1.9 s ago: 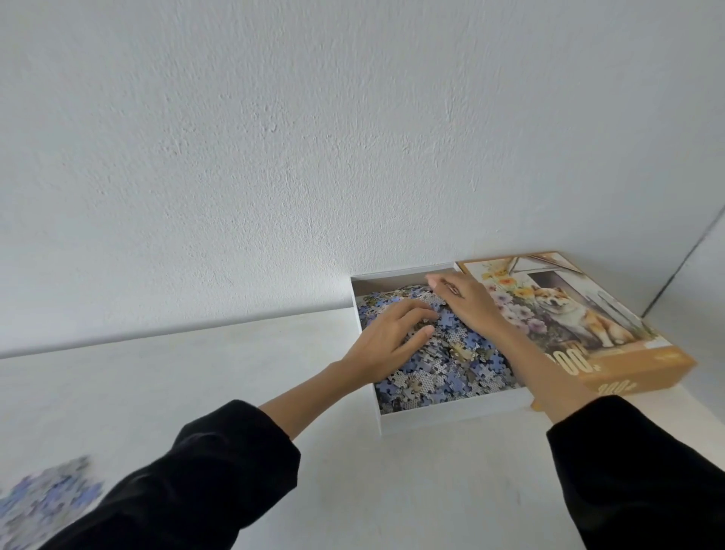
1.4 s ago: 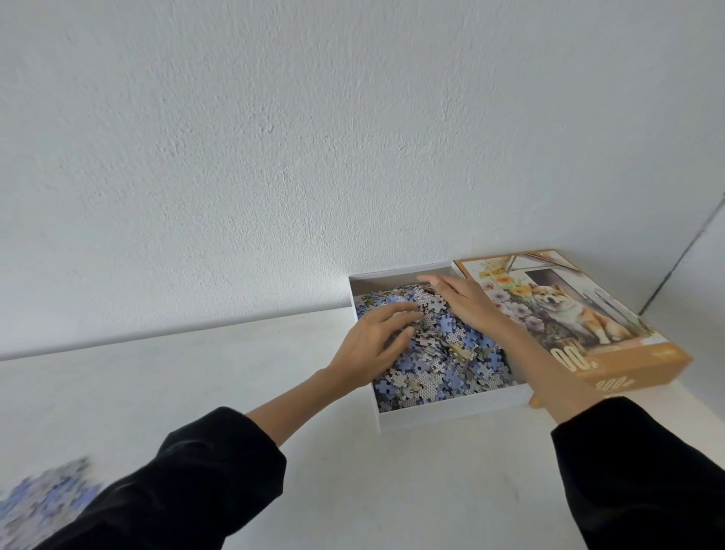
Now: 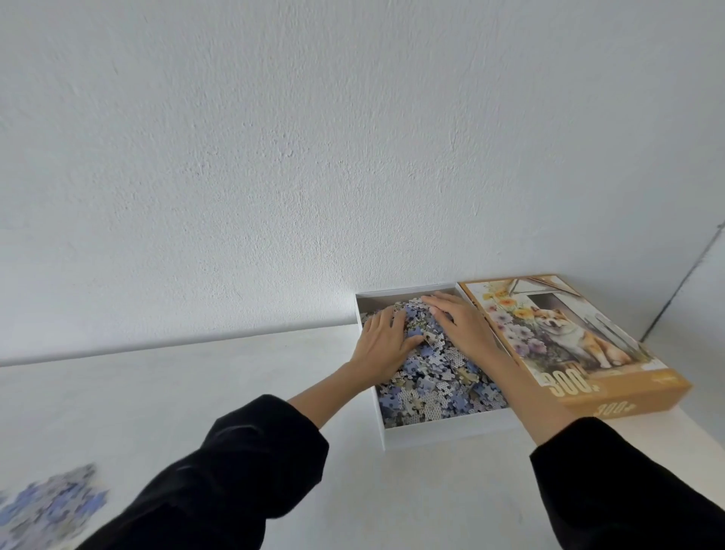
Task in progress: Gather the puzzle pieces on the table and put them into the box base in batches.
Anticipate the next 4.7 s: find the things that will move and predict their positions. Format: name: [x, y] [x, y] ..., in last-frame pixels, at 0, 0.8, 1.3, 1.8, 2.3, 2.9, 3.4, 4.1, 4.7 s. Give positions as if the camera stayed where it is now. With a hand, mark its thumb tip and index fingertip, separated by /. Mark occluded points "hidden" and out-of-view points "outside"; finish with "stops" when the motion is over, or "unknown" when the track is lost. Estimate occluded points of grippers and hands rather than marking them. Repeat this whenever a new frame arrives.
pile of loose puzzle pieces: [51, 508] [51, 508] [51, 508] [51, 508] outside outside outside outside outside
left hand: [424, 331]/[406, 309] [389, 346]/[394, 324] [210, 393]/[236, 368] outside/[27, 460] outside outside outside outside outside
right hand: [431, 307]/[422, 294] [427, 316]/[419, 295] [285, 355]/[276, 333] [98, 466]/[97, 433] outside/[47, 469] outside outside outside/[20, 532] outside

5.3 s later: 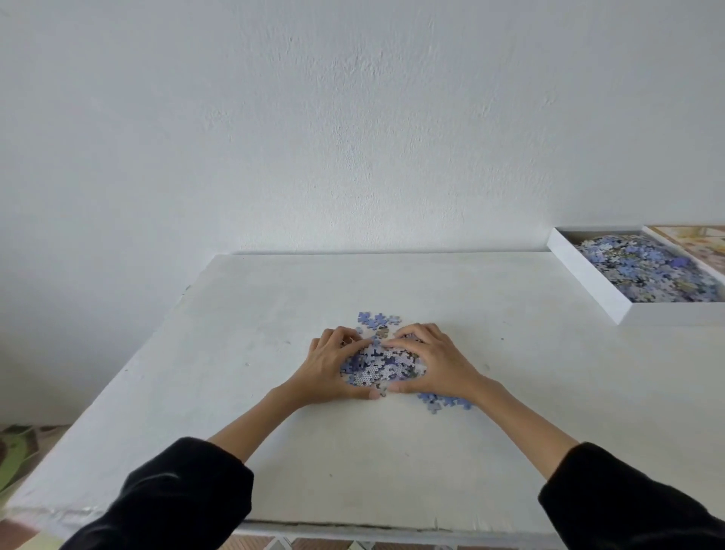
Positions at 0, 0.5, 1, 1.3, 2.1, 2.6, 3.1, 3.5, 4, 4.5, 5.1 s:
pile of loose puzzle pieces: [385, 363] [382, 365] [399, 376] stops
handful of puzzle pieces: hidden [358, 368] [358, 368] [353, 365] [369, 340] [368, 338] [416, 306] [517, 272] [625, 256] [620, 251] hidden
handful of puzzle pieces: hidden [407, 359] [413, 356] [419, 348] [433, 328] [429, 324] [486, 287] [580, 247] [664, 226] [649, 239] hidden
left hand: [381, 393]/[375, 337] [382, 389]/[376, 345] [373, 377]/[367, 356] [368, 367]/[365, 360] [385, 338]/[385, 337] [388, 338]/[385, 336] [437, 310]/[433, 306] [535, 277]/[535, 275] [640, 260]/[645, 258] [640, 248]/[628, 239] [639, 245]/[618, 225]
right hand: [388, 383]/[381, 340] [392, 379]/[395, 347] [400, 364]/[408, 348] [404, 360]/[394, 339] [414, 333]/[420, 334] [409, 329]/[416, 326] [464, 294]/[475, 290] [557, 252]/[568, 250] [639, 230]/[648, 229] [634, 235]/[629, 233] [645, 233]/[638, 217]

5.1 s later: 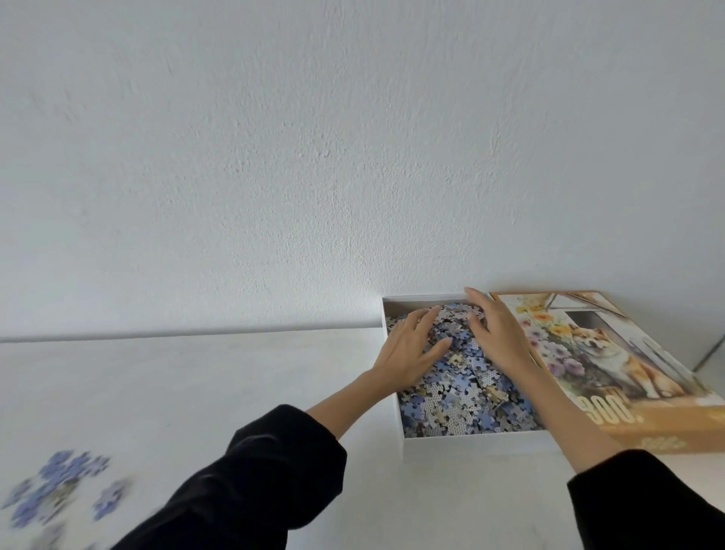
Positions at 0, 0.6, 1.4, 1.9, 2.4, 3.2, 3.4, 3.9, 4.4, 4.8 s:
pile of loose puzzle pieces: [59, 488] [59, 488] [59, 488] [118, 522] [95, 545] outside [58, 543] outside outside outside
left hand: [449, 335]/[436, 303] [364, 330]/[373, 319] outside outside outside outside outside/[18, 484] outside/[34, 515] outside outside
right hand: [469, 312]/[465, 290] [409, 325]/[401, 306] [102, 446]/[108, 418] [4, 523]/[22, 488] outside/[68, 541] outside/[58, 506] outside/[45, 491] outside/[52, 544] outside outside

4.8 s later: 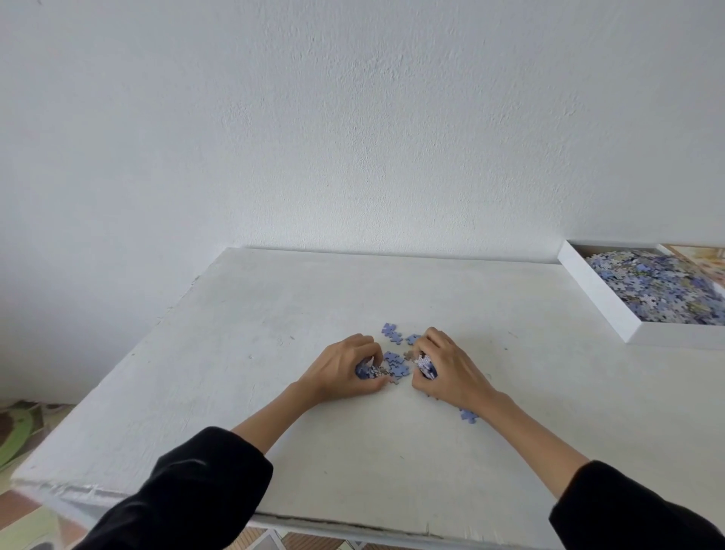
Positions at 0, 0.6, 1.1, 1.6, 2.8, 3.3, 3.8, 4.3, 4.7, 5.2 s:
handful of puzzle pieces: [367, 369] [369, 362] [378, 360] [457, 316] [669, 290] hidden hidden hidden hidden hidden
handful of puzzle pieces: [426, 365] [431, 365] [446, 343] [529, 306] [698, 265] hidden hidden hidden hidden hidden
left hand: [387, 375]/[373, 364] [385, 358]/[379, 355] [402, 355]/[396, 355] [485, 311]/[480, 309] [701, 294]/[686, 287] [672, 276]/[647, 260] [664, 289]/[643, 263] [670, 281]/[648, 262] [690, 279]/[658, 259] [669, 269]/[641, 259]
right hand: [416, 369]/[420, 361] [410, 356]/[425, 372] [418, 341]/[432, 348] [498, 307]/[516, 311] [686, 257]/[665, 251] [662, 262]/[656, 247] [663, 264]/[650, 254] [664, 265]/[651, 253] [677, 255]/[656, 249] [682, 249]/[658, 246]

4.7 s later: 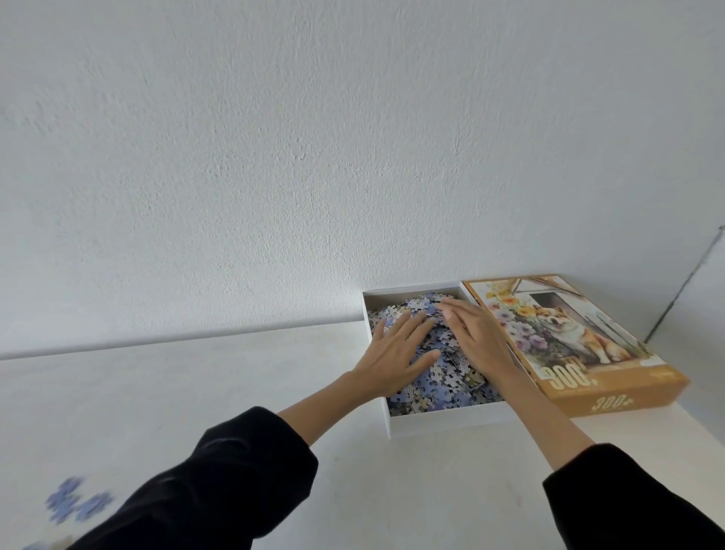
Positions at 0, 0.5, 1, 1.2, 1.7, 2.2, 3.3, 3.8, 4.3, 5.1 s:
left hand: [441, 350]/[432, 315] [434, 331]/[427, 310] [428, 320]/[420, 298] [426, 309]/[422, 302] [425, 316]/[423, 302] [425, 321]/[423, 303] [434, 364]/[413, 323] [433, 358]/[423, 321] [420, 361]/[419, 327] [218, 381]/[233, 358]
right hand: [446, 310]/[435, 300] [455, 299]/[441, 295] [429, 304]/[421, 293] [436, 297]/[429, 295] [448, 291]/[430, 293] [457, 295]/[439, 301] [453, 351]/[447, 332] [458, 344]/[453, 322] [454, 349]/[447, 328] [282, 365]/[277, 341]

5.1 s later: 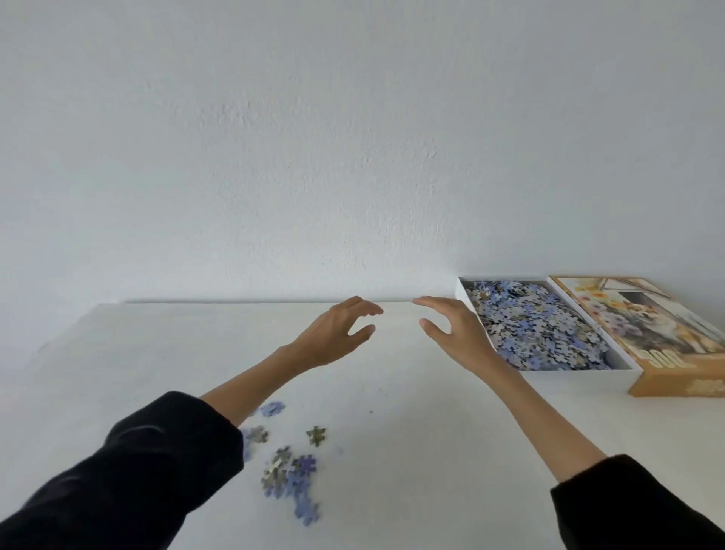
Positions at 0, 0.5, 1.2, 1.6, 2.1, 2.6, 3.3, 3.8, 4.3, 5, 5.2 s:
pile of loose puzzle pieces: [285, 467] [285, 467] [250, 431] [244, 444] [263, 437] [235, 437] [243, 449] [241, 453] [240, 453] [266, 462] [266, 462]
handful of puzzle pieces: hidden hidden hidden hidden hidden hidden hidden [202, 464] [203, 464] [197, 445] [220, 424]
handful of puzzle pieces: hidden hidden hidden hidden hidden hidden hidden [259, 448] [268, 442] [283, 408] [311, 393]
left hand: [374, 324]/[381, 309] [204, 439]/[227, 398] [182, 479]/[205, 400] [187, 503]/[208, 406] [218, 492]/[231, 397] [218, 482]/[208, 397] [213, 482]/[233, 427] [226, 478]/[225, 449] [219, 469]/[215, 456] [217, 439]/[222, 437] [237, 418]/[244, 416]
right hand: [420, 319]/[414, 300] [274, 473]/[279, 398] [214, 456]/[237, 388] [239, 437]/[232, 422] [259, 495]/[280, 409] [228, 442]/[224, 395] [232, 468]/[241, 414] [237, 466]/[258, 429] [260, 444]/[263, 441] [252, 415]/[271, 414] [283, 398]/[300, 398]

